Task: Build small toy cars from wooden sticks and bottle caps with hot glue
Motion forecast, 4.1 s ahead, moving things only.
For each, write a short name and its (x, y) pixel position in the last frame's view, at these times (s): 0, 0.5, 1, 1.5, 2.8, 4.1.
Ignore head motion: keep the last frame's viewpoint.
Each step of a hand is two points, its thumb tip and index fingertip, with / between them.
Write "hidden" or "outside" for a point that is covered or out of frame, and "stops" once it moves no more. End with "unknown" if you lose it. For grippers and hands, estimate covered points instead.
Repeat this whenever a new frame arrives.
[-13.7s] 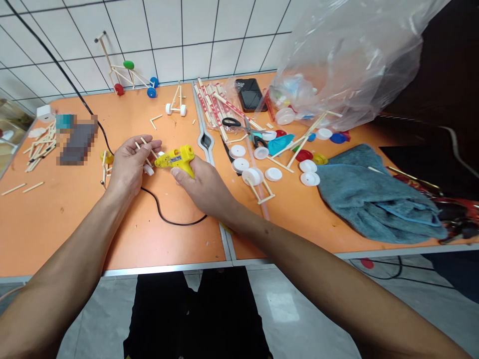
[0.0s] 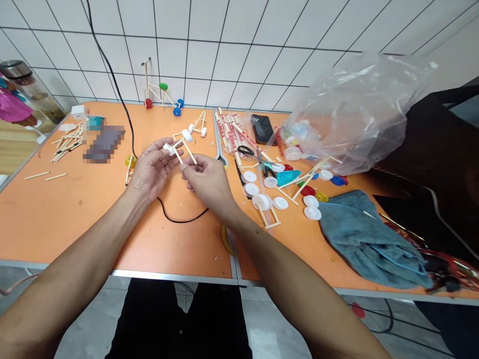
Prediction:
left hand: (172, 152)/(169, 141) (173, 156)/(173, 147) (175, 154)/(174, 148) (178, 151)/(173, 146) (182, 153)/(174, 146) (186, 155)/(176, 147)
right hand: (179, 165)/(180, 169) (187, 160)/(186, 167) (190, 158)/(187, 163) (193, 153)/(192, 152) (192, 141)/(194, 142) (191, 137)/(193, 145)

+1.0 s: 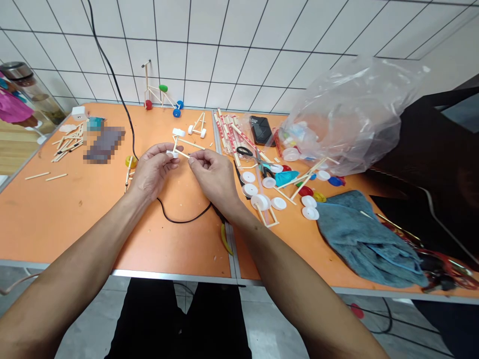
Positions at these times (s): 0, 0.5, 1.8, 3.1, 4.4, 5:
left hand: (175, 154)/(174, 148) (177, 151)/(173, 147) (182, 154)/(174, 147) (186, 156)/(175, 148) (189, 161)/(177, 153) (190, 160)/(175, 154)
right hand: (190, 158)/(187, 163) (193, 154)/(191, 153) (191, 142)/(193, 143) (191, 138)/(192, 146) (190, 146)/(192, 148) (188, 144)/(190, 148)

